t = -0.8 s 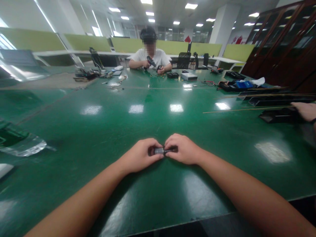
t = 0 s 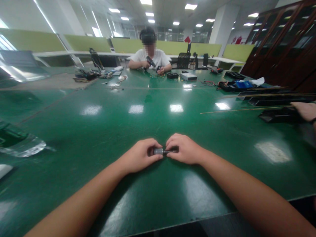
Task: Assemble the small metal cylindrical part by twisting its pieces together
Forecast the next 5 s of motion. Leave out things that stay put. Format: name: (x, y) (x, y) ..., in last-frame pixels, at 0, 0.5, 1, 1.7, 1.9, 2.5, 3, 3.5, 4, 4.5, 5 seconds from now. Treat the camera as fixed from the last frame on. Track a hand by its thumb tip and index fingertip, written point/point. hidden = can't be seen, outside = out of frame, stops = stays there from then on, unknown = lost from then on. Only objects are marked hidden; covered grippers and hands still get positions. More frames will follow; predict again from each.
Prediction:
right hand: (169, 155)/(167, 154) (170, 155)/(168, 154) (172, 155)/(171, 154) (176, 154)/(175, 153) (177, 154)/(175, 153) (175, 154)/(174, 153) (165, 155)/(164, 154) (166, 157)/(165, 154) (166, 157)/(165, 155) (168, 156)/(167, 155) (170, 155)/(168, 154)

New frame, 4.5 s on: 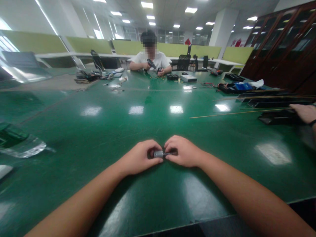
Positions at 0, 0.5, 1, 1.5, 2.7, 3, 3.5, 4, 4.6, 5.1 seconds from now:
left hand: (161, 160)/(162, 154) (161, 160)/(162, 154) (162, 160)/(161, 154) (162, 160)/(161, 154) (161, 159)/(162, 151) (161, 155)/(162, 151) (162, 152)/(163, 149) (161, 157)/(163, 152) stops
right hand: (167, 158)/(166, 156) (169, 157)/(168, 156) (172, 157)/(171, 155) (174, 156)/(173, 155) (165, 156)/(164, 154) (166, 156)/(165, 152) (168, 154)/(165, 151) (168, 154)/(166, 152) (169, 154)/(167, 153) (171, 155)/(169, 153)

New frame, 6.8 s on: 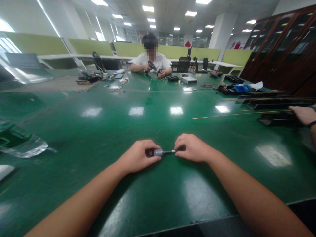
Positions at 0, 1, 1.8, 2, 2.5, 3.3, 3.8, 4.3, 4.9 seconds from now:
right hand: (176, 154)/(174, 153) (169, 154)/(166, 152) (167, 156)/(166, 152) (167, 155)/(165, 153) (168, 156)/(166, 154) (171, 156)/(169, 154) (172, 155)/(171, 154) (174, 155)/(174, 154) (176, 155)/(175, 154)

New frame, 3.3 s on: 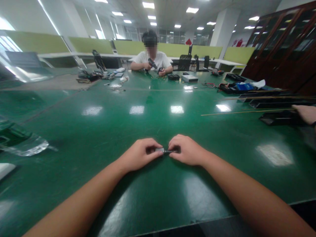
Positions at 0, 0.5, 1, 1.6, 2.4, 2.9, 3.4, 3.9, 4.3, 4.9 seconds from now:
right hand: (172, 155)/(170, 154) (173, 154)/(172, 153) (175, 154)/(174, 153) (176, 154)/(176, 153) (180, 153)/(178, 153) (182, 152)/(181, 152) (177, 154)/(175, 153) (169, 157)/(166, 150) (167, 156)/(165, 153) (168, 155)/(167, 154)

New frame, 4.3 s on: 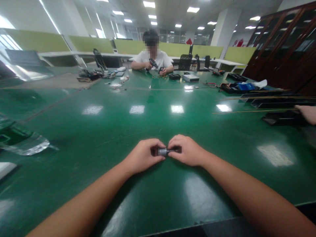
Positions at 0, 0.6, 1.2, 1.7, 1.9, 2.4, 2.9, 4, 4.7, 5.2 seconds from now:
right hand: (170, 155)/(169, 153) (171, 155)/(170, 153) (173, 154)/(171, 153) (175, 154)/(173, 152) (175, 154)/(174, 152) (178, 153)/(176, 152) (180, 153)/(178, 151) (171, 157)/(168, 151) stops

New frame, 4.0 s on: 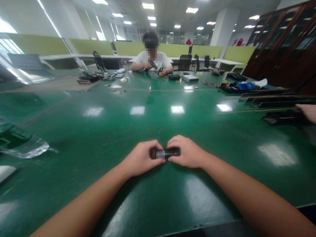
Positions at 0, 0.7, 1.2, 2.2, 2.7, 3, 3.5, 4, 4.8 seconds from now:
right hand: (170, 159)/(167, 153) (170, 159)/(167, 156) (170, 160)/(167, 155) (171, 158)/(168, 158) (172, 158)/(168, 158) (172, 159)/(169, 157) (172, 159)/(170, 157) (174, 159)/(172, 157) (178, 157)/(177, 156)

